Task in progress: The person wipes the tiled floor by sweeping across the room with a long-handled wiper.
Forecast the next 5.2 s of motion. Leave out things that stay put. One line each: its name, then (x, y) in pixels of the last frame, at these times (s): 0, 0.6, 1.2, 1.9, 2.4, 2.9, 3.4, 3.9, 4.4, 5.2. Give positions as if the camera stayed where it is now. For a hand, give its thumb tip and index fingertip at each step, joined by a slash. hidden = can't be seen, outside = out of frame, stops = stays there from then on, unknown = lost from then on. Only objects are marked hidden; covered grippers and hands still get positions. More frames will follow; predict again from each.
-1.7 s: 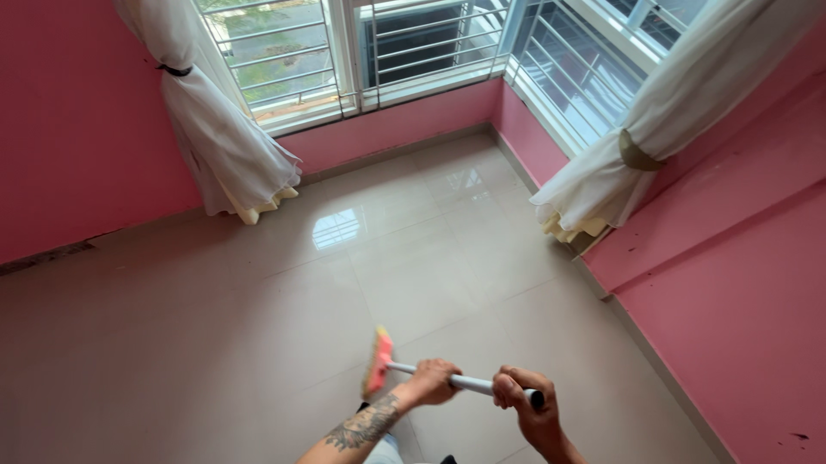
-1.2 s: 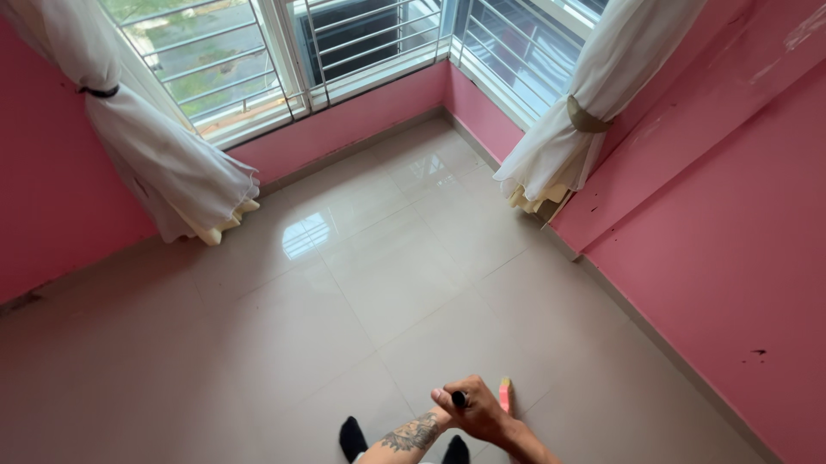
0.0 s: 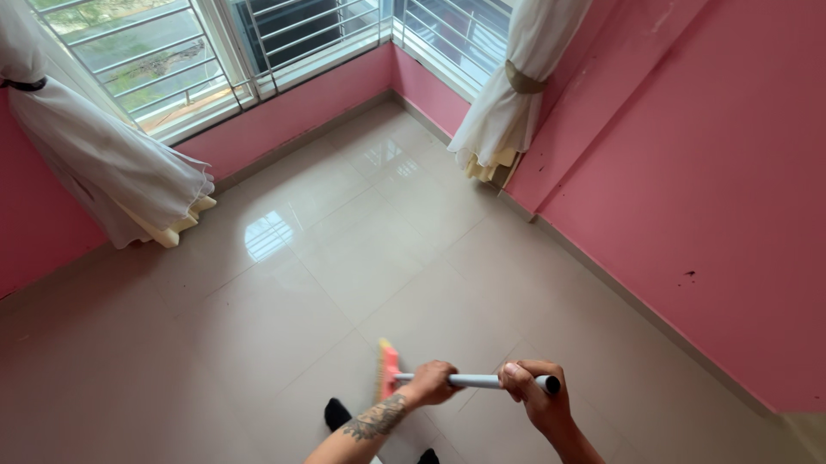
long-handled broom with pink head: (426, 379) (430, 414) (275, 392) outside outside (258, 443) outside outside outside outside
left hand: (465, 385)/(455, 382) (447, 423)/(443, 422) (330, 402)/(326, 399) outside outside (320, 453)/(314, 450) outside outside outside outside
right hand: (514, 363)/(519, 394) (394, 408)/(413, 431) (374, 411)/(367, 439) outside outside outside outside outside outside outside

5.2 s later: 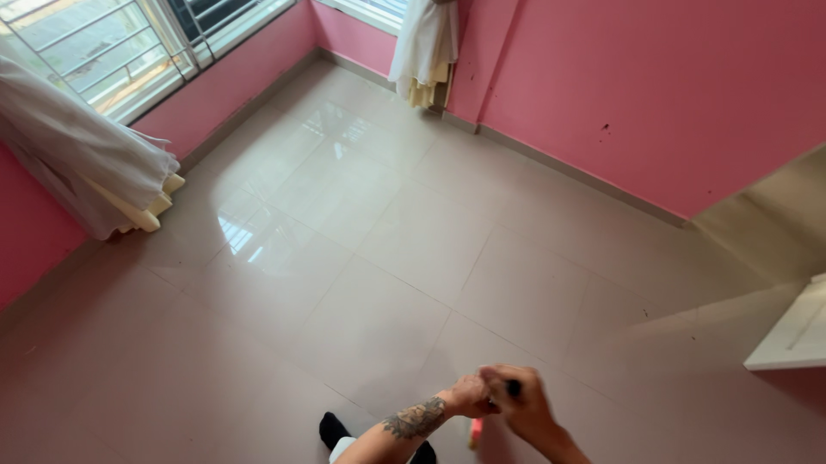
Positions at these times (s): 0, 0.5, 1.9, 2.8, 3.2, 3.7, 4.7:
long-handled broom with pink head: (492, 401) (398, 378) outside (282, 409) outside outside outside
left hand: (501, 408)/(490, 397) (405, 388)/(401, 383) outside (336, 424)/(330, 421) outside outside outside
right hand: (487, 374)/(483, 376) (398, 361)/(406, 384) (404, 440)/outside (367, 455)/outside outside outside outside

